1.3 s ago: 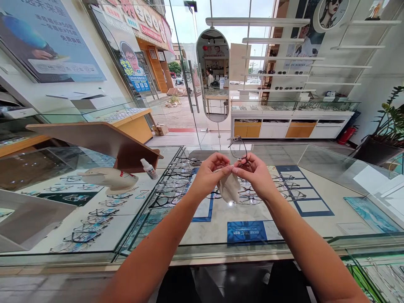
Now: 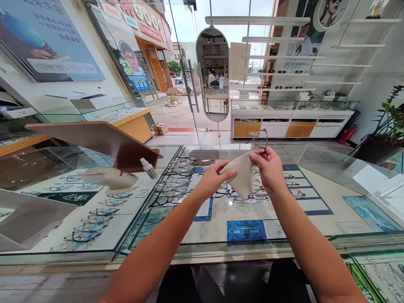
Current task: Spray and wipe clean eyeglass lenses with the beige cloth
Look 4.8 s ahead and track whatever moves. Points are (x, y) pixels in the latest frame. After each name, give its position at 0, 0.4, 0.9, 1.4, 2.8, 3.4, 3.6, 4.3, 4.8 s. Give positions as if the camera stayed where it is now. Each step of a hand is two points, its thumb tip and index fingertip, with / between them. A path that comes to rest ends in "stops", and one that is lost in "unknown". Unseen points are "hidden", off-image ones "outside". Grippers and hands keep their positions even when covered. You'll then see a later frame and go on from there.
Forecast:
beige cleaning cloth: (241, 174) (238, 172) (235, 172) (232, 170) (226, 166) (220, 175) (216, 159) (220, 150) (232, 148)
dark rectangular-framed eyeglasses: (261, 144) (263, 144) (263, 145) (261, 145) (259, 146) (251, 142) (257, 129) (249, 114) (261, 109)
left hand: (240, 169)/(238, 168) (231, 159)/(230, 166) (224, 155)/(223, 163) (221, 152)/(223, 162) (217, 149)/(210, 156) (224, 151)/(216, 156) (222, 130)/(211, 129) (225, 119)/(210, 119) (233, 133)/(227, 127)
right hand: (250, 153)/(259, 153) (252, 152)/(262, 152) (251, 153)/(261, 153) (250, 153)/(260, 154) (261, 144)/(257, 151) (259, 143)/(257, 153) (260, 122)/(257, 135) (255, 105)/(251, 121) (266, 100)/(265, 111)

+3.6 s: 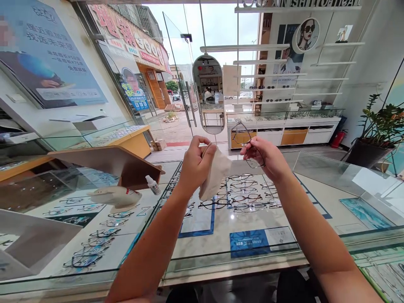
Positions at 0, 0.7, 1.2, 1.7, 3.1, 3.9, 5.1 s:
beige cleaning cloth: (216, 173) (219, 164) (228, 162) (230, 166) (211, 131) (184, 132) (176, 131)
dark rectangular-framed eyeglasses: (247, 146) (240, 136) (249, 130) (249, 130) (242, 154) (227, 136) (227, 129)
left hand: (219, 148)/(211, 147) (221, 139)/(209, 139) (229, 151)/(224, 145) (229, 161)/(232, 161) (238, 162)/(226, 137) (220, 146)/(197, 126) (217, 142)/(191, 121)
right hand: (249, 140)/(248, 150) (244, 129)/(242, 140) (252, 123)/(253, 131) (251, 125)/(252, 132) (242, 146)/(246, 158) (241, 153)/(254, 118) (246, 145)/(256, 118)

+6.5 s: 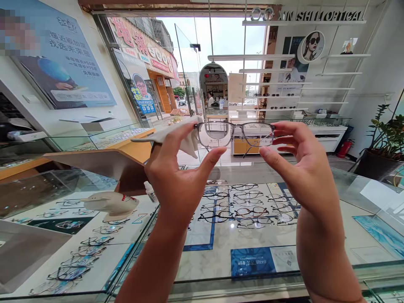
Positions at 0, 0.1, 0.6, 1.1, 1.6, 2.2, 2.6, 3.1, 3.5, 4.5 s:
beige cleaning cloth: (177, 136) (177, 136) (177, 137) (192, 145) (194, 145) (181, 140) (168, 136) (188, 139) (197, 140) (165, 138)
left hand: (222, 148)/(197, 124) (222, 149)/(197, 124) (224, 148)/(200, 124) (221, 145)/(203, 127) (222, 145)/(204, 126) (224, 144)/(198, 129) (222, 148)/(195, 127) (220, 144)/(200, 123) (220, 144)/(200, 121) (224, 147)/(183, 125)
right hand: (262, 149)/(270, 127) (261, 149)/(269, 127) (261, 150)/(268, 130) (261, 148)/(271, 123) (260, 148)/(272, 121) (259, 147)/(265, 124) (254, 148)/(259, 130) (256, 146)/(266, 123) (250, 152)/(258, 121) (273, 134)/(264, 126)

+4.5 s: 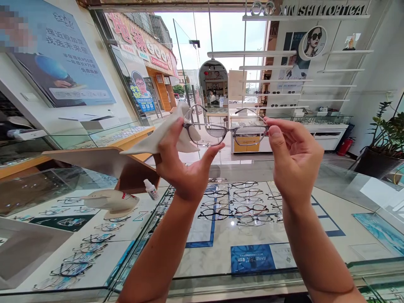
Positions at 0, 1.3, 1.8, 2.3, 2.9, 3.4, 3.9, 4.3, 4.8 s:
beige cleaning cloth: (163, 135) (185, 131) (201, 142) (208, 146) (233, 164) (242, 171) (221, 176) (207, 203) (209, 202)
dark rectangular-framed eyeglasses: (227, 130) (235, 134) (226, 133) (227, 136) (245, 138) (246, 142) (289, 116) (274, 173) (281, 186)
left hand: (223, 144)/(181, 122) (226, 143)/(197, 122) (217, 142)/(185, 115) (231, 148)/(183, 124) (225, 131)/(240, 134) (228, 132)/(249, 142) (235, 164)/(226, 166) (230, 188)/(218, 189) (229, 191)/(217, 190)
right hand: (273, 131)/(264, 123) (277, 129)/(275, 122) (265, 131)/(264, 128) (264, 128)/(262, 129) (242, 149)/(239, 146) (240, 153)/(237, 149) (277, 130)/(276, 131) (275, 176)/(275, 178) (279, 187)/(279, 189)

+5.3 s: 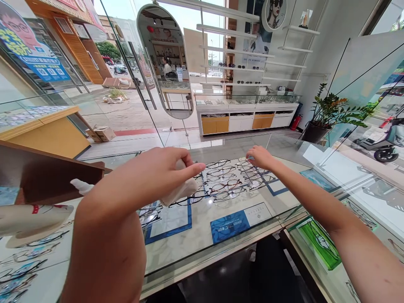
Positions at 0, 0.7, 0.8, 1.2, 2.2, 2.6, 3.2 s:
beige cleaning cloth: (181, 189) (182, 187) (187, 183) (202, 165) (190, 166) (194, 166) (173, 159)
thin round-framed eyeglasses: (228, 194) (228, 194) (228, 194) (228, 184) (204, 159) (206, 161) (204, 164)
left hand: (207, 172)/(189, 176) (207, 169)/(188, 175) (208, 166)/(194, 172) (192, 147)/(199, 145) (203, 161)/(205, 163) (203, 161)/(205, 166) (180, 155)/(183, 156)
right hand: (249, 160)/(247, 160) (236, 184)/(234, 184) (234, 196)/(231, 196) (240, 179)/(237, 182) (212, 165)/(204, 164) (210, 161)/(210, 157) (213, 166)/(216, 166)

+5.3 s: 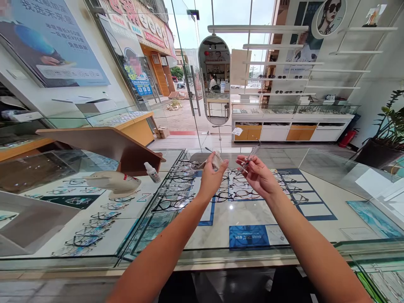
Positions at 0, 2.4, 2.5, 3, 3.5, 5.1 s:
beige cleaning cloth: (217, 160) (165, 157) (181, 151) (230, 170) (219, 169) (141, 187)
thin round-framed eyeglasses: (245, 164) (269, 148) (267, 150) (254, 157) (233, 169) (253, 156)
small white spray bottle: (152, 172) (153, 154) (169, 147) (219, 164) (217, 164) (122, 182)
left hand: (226, 159)/(216, 151) (166, 155)/(160, 151) (179, 148)/(175, 143) (210, 148)/(223, 164) (223, 159)/(221, 165) (135, 173)/(134, 179)
right hand: (249, 163)/(250, 162) (269, 154)/(269, 153) (269, 155)/(269, 153) (254, 159)/(257, 161) (236, 172)/(237, 174) (254, 156)/(254, 159)

